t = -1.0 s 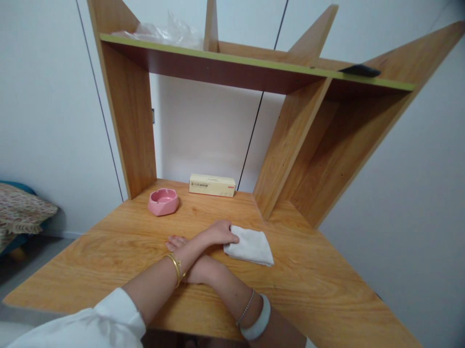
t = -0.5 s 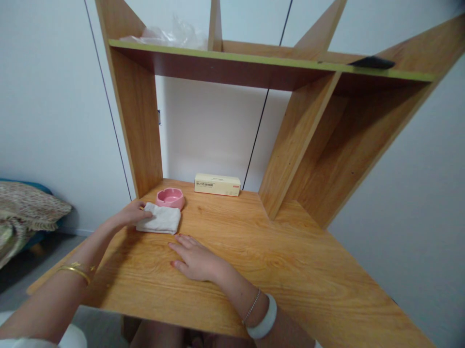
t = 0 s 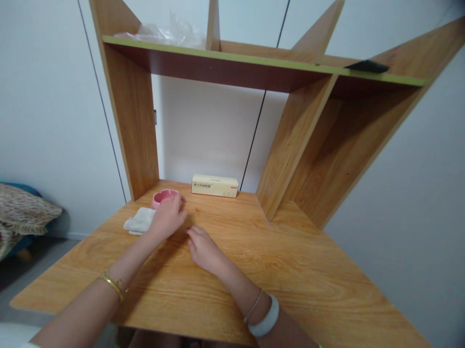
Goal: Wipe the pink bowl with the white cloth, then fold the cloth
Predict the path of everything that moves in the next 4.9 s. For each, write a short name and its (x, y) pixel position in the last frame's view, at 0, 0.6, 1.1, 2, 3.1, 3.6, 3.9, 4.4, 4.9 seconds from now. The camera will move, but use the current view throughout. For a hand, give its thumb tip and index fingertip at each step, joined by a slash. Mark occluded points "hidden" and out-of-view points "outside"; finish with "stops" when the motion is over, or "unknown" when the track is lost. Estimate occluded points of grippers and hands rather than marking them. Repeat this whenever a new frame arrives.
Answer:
right hand: (190, 243)/(181, 234) (215, 230)/(212, 217) (214, 231)/(209, 220) stops

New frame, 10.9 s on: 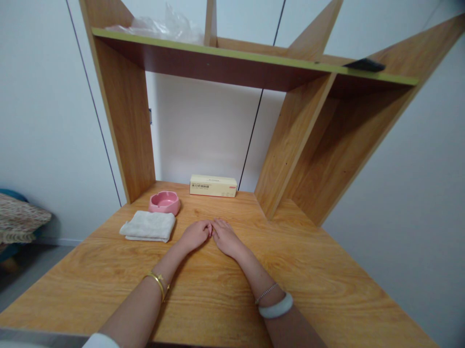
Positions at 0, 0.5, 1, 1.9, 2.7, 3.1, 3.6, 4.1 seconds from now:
left hand: (206, 231)/(211, 237) (207, 230)/(211, 237) (206, 231)/(211, 237) (206, 231)/(211, 237) (207, 231)/(211, 237) (207, 231)/(211, 237) (206, 231)/(211, 237) (205, 223)/(210, 227)

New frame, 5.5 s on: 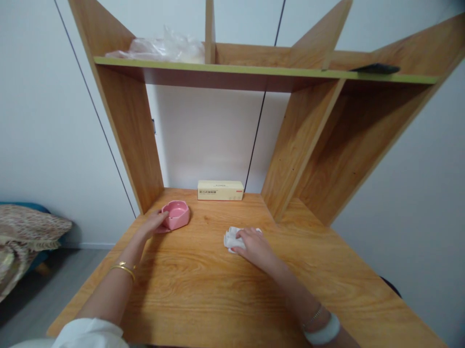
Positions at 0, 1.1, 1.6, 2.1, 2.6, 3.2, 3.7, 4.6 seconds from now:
pink bowl: (175, 215) (222, 223) (223, 227) (224, 222) (224, 228) (224, 222) (225, 226) (225, 228)
left hand: (171, 214)/(170, 212) (225, 230)/(215, 211) (225, 234)/(217, 212) (229, 234)/(213, 209) (223, 236)/(220, 212) (227, 232)/(212, 211) (226, 235)/(216, 211) (227, 237)/(219, 215)
right hand: (235, 246)/(236, 239) (237, 227)/(242, 212) (238, 221)/(247, 203) (239, 220)/(245, 210) (236, 223)/(246, 207) (233, 226)/(242, 212) (237, 222)/(248, 207) (238, 222)/(249, 207)

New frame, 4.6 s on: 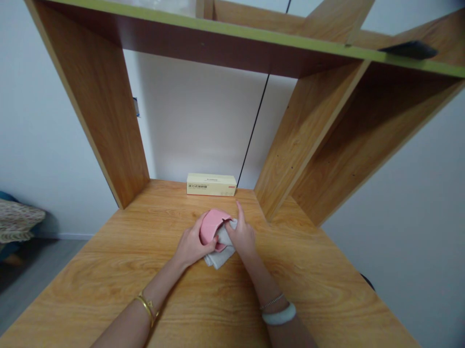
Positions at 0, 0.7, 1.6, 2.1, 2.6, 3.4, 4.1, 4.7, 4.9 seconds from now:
white cloth: (222, 246) (222, 243) (221, 244) (218, 246) (219, 246) (221, 245) (219, 243) (218, 245) (214, 255)
pink bowl: (214, 227) (212, 226) (212, 225) (212, 219) (214, 221) (211, 226) (216, 216) (203, 220) (198, 214)
left hand: (215, 238)/(208, 213) (213, 235)/(206, 216) (214, 237)/(206, 212) (215, 233)/(200, 207) (214, 233)/(200, 207) (210, 233)/(202, 210) (216, 232)/(199, 205) (200, 219)/(195, 210) (192, 214)/(189, 210)
right hand: (228, 221)/(241, 204) (227, 221)/(239, 203) (228, 222)/(238, 205) (226, 221)/(235, 206) (230, 220)/(237, 205) (222, 223)/(233, 205) (229, 219)/(236, 206) (226, 223)/(233, 203) (215, 251)/(220, 228)

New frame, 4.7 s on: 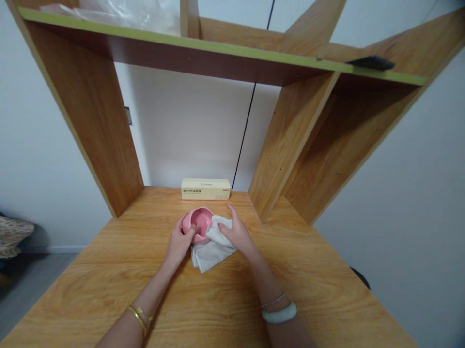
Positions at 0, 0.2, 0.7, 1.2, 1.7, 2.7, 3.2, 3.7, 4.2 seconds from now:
white cloth: (213, 248) (210, 259) (217, 262) (217, 262) (217, 262) (244, 261) (243, 260) (249, 260) (227, 257)
pink bowl: (198, 224) (193, 219) (213, 224) (247, 225) stops
left hand: (194, 224)/(190, 215) (186, 219)/(184, 215) (204, 227)/(199, 214) (204, 228)/(206, 239) (205, 232)/(204, 247) (219, 259)/(216, 252) (216, 253)/(215, 251) (234, 278)/(246, 270) (196, 231)/(201, 232)
right hand: (221, 227)/(227, 206) (211, 255)/(215, 231) (227, 222)/(224, 217) (261, 226)/(257, 226) (227, 249)/(231, 236) (291, 268)/(292, 261) (283, 266)/(287, 266) (279, 256)/(284, 252) (203, 268)/(201, 255)

